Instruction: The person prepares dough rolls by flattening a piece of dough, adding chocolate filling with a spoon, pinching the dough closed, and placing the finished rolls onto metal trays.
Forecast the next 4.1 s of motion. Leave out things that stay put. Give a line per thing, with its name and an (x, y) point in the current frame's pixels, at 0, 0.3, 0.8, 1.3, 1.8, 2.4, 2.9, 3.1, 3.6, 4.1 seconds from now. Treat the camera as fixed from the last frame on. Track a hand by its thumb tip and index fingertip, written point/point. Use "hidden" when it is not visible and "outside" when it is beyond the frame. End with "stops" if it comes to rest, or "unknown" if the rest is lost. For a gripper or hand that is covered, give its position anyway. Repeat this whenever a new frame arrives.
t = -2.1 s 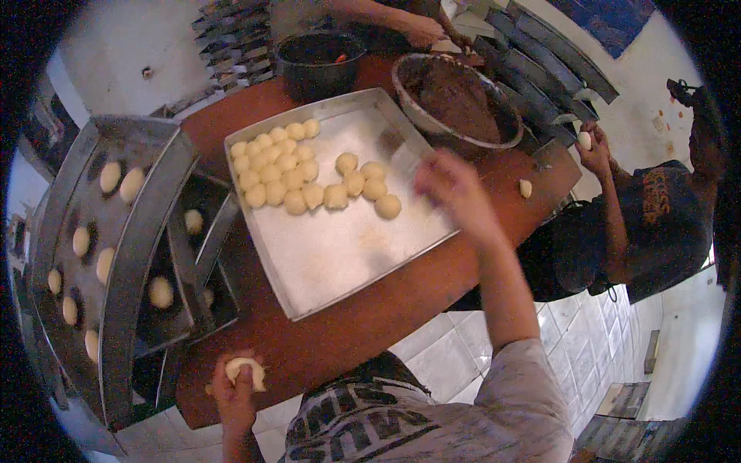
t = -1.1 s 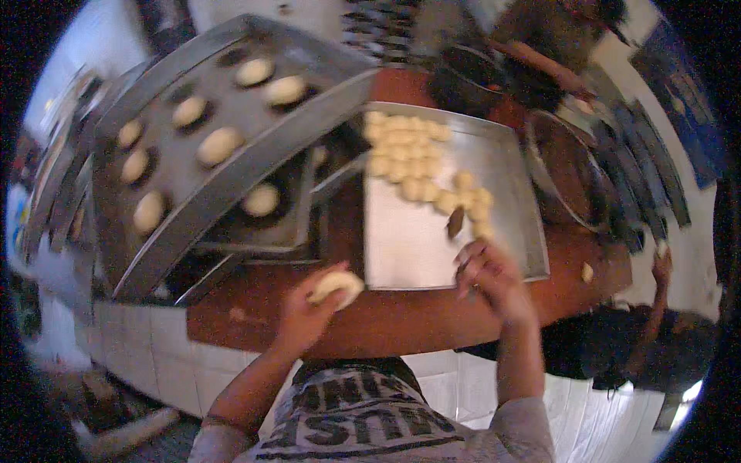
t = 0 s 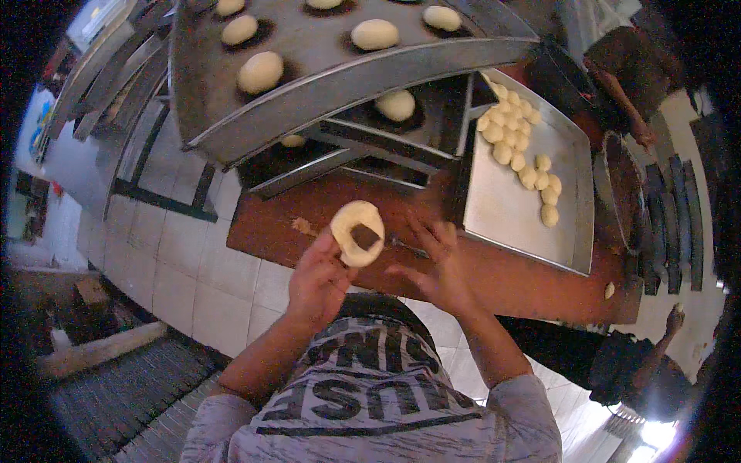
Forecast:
pale dough roll: (358, 233) (396, 238) (394, 249) (389, 254) (364, 282) (354, 236) (326, 16) outside outside outside
pale dough roll: (230, 6) (230, 6) (230, 6) (230, 6) (230, 6) (230, 6) (230, 6) (230, 6) (230, 6) (211, 6)
left hand: (341, 271)/(348, 218) (390, 262)/(382, 217) (403, 249)/(394, 239) (387, 240)/(389, 241) (329, 185)/(404, 192) (376, 243)/(359, 222) (316, 239)/(299, 218) (305, 224)/(292, 215) (303, 227)/(287, 221) (306, 228)/(292, 222)
right hand: (400, 265)/(408, 223) (405, 250)/(405, 213) (404, 248)/(406, 226) (402, 246)/(397, 228) (381, 292)/(382, 281) (378, 254)/(380, 207) (336, 18)/outside outside outside (227, 15)/outside

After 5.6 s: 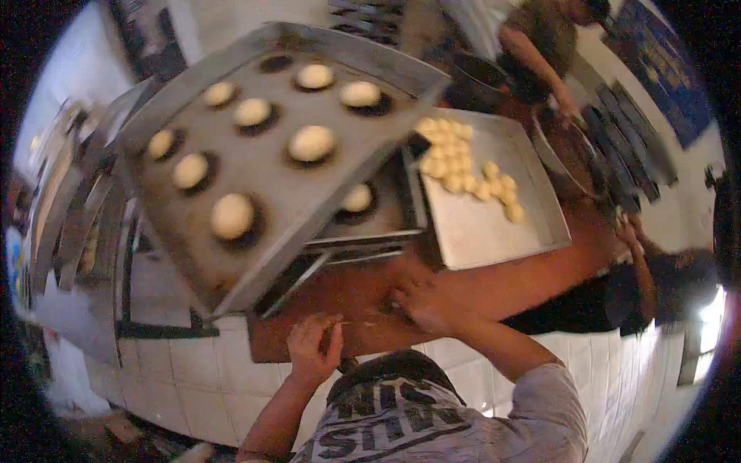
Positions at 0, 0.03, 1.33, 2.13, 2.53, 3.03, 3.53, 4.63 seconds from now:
metal spoon: (396, 304) (397, 305) hidden (403, 316) (372, 316) (402, 312) stops
pale dough roll: (453, 183) (453, 183) (419, 277) (380, 324) (353, 321) (365, 326) (364, 327) (391, 332)
left hand: (339, 328)/(338, 318) (354, 317)/(355, 307) (424, 269)/(421, 266) (377, 320)/(375, 310) (356, 338)/(352, 321) (371, 358)/(348, 320) (353, 312)/(359, 299) (383, 320)/(388, 316)
right hand: (403, 311)/(401, 300) (403, 312)/(400, 300) (579, 173)/(579, 174) (405, 315)/(395, 307) (399, 327)/(383, 317) (407, 328)/(392, 299) (391, 348)/(376, 333) (400, 325)/(392, 313)

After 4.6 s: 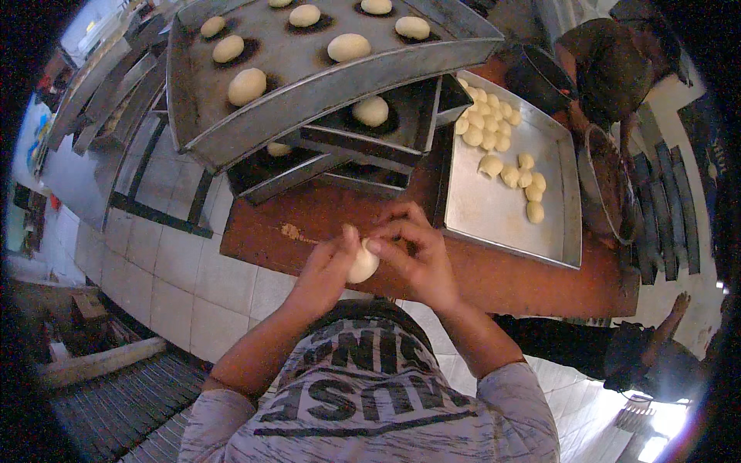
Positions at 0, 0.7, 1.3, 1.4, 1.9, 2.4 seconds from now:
pale dough roll: (361, 262) (348, 245) (362, 239) (384, 107) outside outside
left hand: (356, 235)/(366, 243) (387, 270)/(386, 210) (337, 243)/(323, 228) (315, 244)/(304, 234) (311, 247)/(299, 223) (309, 259)/(308, 235)
right hand: (373, 251)/(369, 234) (378, 234)/(376, 231) (354, 245)/(310, 185) (353, 112)/(320, 60) outside outside

